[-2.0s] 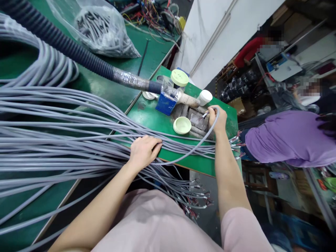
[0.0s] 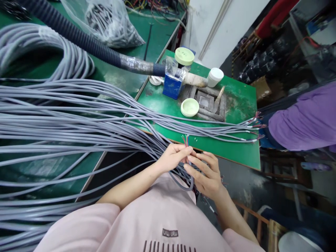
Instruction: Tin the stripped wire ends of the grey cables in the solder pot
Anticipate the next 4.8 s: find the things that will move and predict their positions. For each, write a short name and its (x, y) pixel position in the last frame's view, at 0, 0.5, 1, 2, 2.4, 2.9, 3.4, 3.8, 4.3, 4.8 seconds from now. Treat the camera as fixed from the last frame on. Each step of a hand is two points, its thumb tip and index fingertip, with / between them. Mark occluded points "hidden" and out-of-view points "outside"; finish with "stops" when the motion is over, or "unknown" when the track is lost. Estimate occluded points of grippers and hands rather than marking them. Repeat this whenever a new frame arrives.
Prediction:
grey cable with stripped wire ends: (190, 188) (193, 175) (193, 176) (194, 175) (193, 175) (191, 161) (190, 159) (194, 175) (196, 172) (200, 161)
left hand: (195, 148)/(197, 158) (197, 149)/(197, 157) (192, 143)/(187, 144) (188, 140)/(185, 143) (188, 141)/(185, 142) (190, 142)/(185, 141) (190, 142)/(186, 141) (191, 143)/(188, 144) (195, 152)/(194, 150) (199, 140)/(193, 142)
right hand: (194, 170)/(185, 168) (196, 165)/(193, 165) (191, 163)/(190, 170) (192, 161)/(190, 167) (191, 161)/(190, 168) (188, 161)/(188, 167) (187, 160)/(189, 168) (187, 158)/(190, 166) (199, 146)/(192, 149) (199, 143)/(197, 142)

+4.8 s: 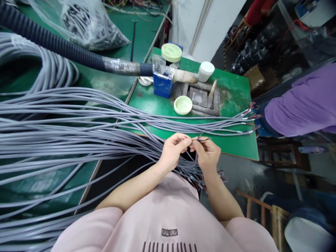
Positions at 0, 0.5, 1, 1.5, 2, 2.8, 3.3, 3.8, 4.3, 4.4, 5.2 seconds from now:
grey cable with stripped wire ends: (196, 160) (201, 148) (205, 135) (204, 133) (216, 129) (213, 128) (217, 134) (214, 147) (210, 149) (209, 149) (206, 154)
left hand: (193, 139)/(188, 141) (184, 133)/(181, 132) (170, 125)/(171, 124) stops
right hand: (194, 141)/(192, 141) (194, 119)/(195, 122) (187, 103)/(190, 107) (186, 104)/(187, 107) (204, 93)/(207, 96) (203, 93)/(204, 95) (204, 104)/(208, 109) (199, 120)/(203, 125) (196, 123)/(201, 131) (194, 124)/(199, 132) (189, 132)/(200, 139)

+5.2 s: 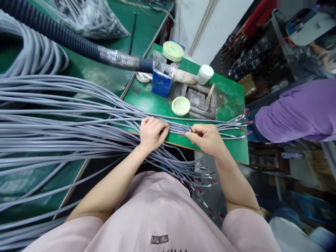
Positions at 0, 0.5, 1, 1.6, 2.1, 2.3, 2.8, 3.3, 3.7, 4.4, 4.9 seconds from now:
grey cable with stripped wire ends: (203, 157) (192, 139) (189, 142) (188, 140) (186, 142) (186, 142) (187, 146) (191, 149) (196, 157) (194, 148) (195, 138)
left hand: (167, 127)/(168, 128) (169, 128)/(169, 129) (176, 136)/(176, 136) (177, 140)/(177, 140) (175, 135)/(174, 133) (175, 134)/(174, 136) (171, 136)/(175, 139) (184, 142)/(182, 141) (193, 133)/(188, 135) (188, 125)/(186, 127) (168, 122)/(168, 121)
right hand: (186, 133)/(197, 141) (185, 136)/(195, 145) (182, 141)/(191, 149) (180, 140)/(186, 148) (179, 142)/(187, 150) (179, 143)/(187, 151) (180, 149)/(187, 155) (179, 154)/(184, 152) (194, 135)/(195, 137) (191, 119)/(192, 124) (182, 104)/(185, 108)

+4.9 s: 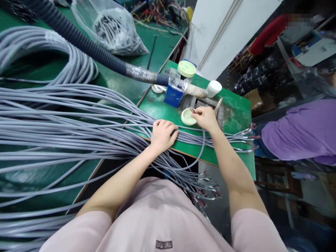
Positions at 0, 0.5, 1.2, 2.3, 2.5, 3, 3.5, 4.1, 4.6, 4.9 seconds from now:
grey cable with stripped wire ends: (202, 148) (202, 147) (208, 144) (218, 194) hidden hidden hidden hidden hidden hidden
grey cable with stripped wire ends: hidden hidden hidden hidden hidden (222, 180) (193, 199) (195, 195) (193, 193) (191, 191)
left hand: (178, 131)/(178, 130) (178, 130)/(178, 131) (177, 130)/(178, 131) (182, 133)/(182, 131) (187, 132)/(186, 131) (196, 170)/(197, 162) (199, 166)/(193, 169) (193, 155)/(190, 154) (190, 153)/(187, 154) (191, 152)/(187, 155)
right hand: (192, 115)/(194, 118) (191, 115)/(195, 119) (209, 111)/(214, 113) (249, 192)/(249, 197) (215, 185)/(212, 184) (250, 168)/(239, 163) (190, 182)/(184, 185) (194, 172)/(185, 174) (192, 168)/(185, 170) (189, 169)/(182, 170)

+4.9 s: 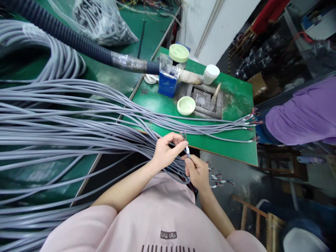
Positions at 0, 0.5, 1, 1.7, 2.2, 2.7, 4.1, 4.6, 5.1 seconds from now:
grey cable with stripped wire ends: (188, 178) (192, 169) (197, 155) (197, 152) (194, 154) (202, 139) (212, 129) stops
left hand: (187, 141)/(183, 144) (191, 146)/(191, 147) (193, 146)/(194, 146) (191, 144)/(191, 143) (189, 139)/(188, 142) (169, 124)/(170, 125) stops
right hand: (186, 158)/(180, 160) (194, 145)/(187, 147) (192, 147)/(194, 147) (191, 144)/(193, 146) (191, 138)/(191, 140) (191, 104)/(194, 108) (206, 96)/(207, 99) stops

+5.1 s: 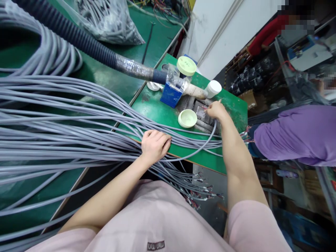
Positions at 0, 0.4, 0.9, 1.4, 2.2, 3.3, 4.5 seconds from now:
grey cable with stripped wire ends: (208, 141) (211, 144) (193, 175) (197, 180) (193, 193) (187, 189) (183, 200)
left hand: (169, 139)/(171, 139) (170, 139)/(171, 139) (183, 153)/(183, 147) (196, 173)/(199, 173) (199, 183)/(195, 183) (198, 179)/(193, 179) (191, 185)/(187, 188)
right hand: (205, 111)/(207, 112) (207, 112)/(209, 116) (193, 149)/(194, 154) (196, 165)/(196, 155) (200, 165)/(198, 170) (208, 153)/(202, 160) (213, 157)/(212, 161)

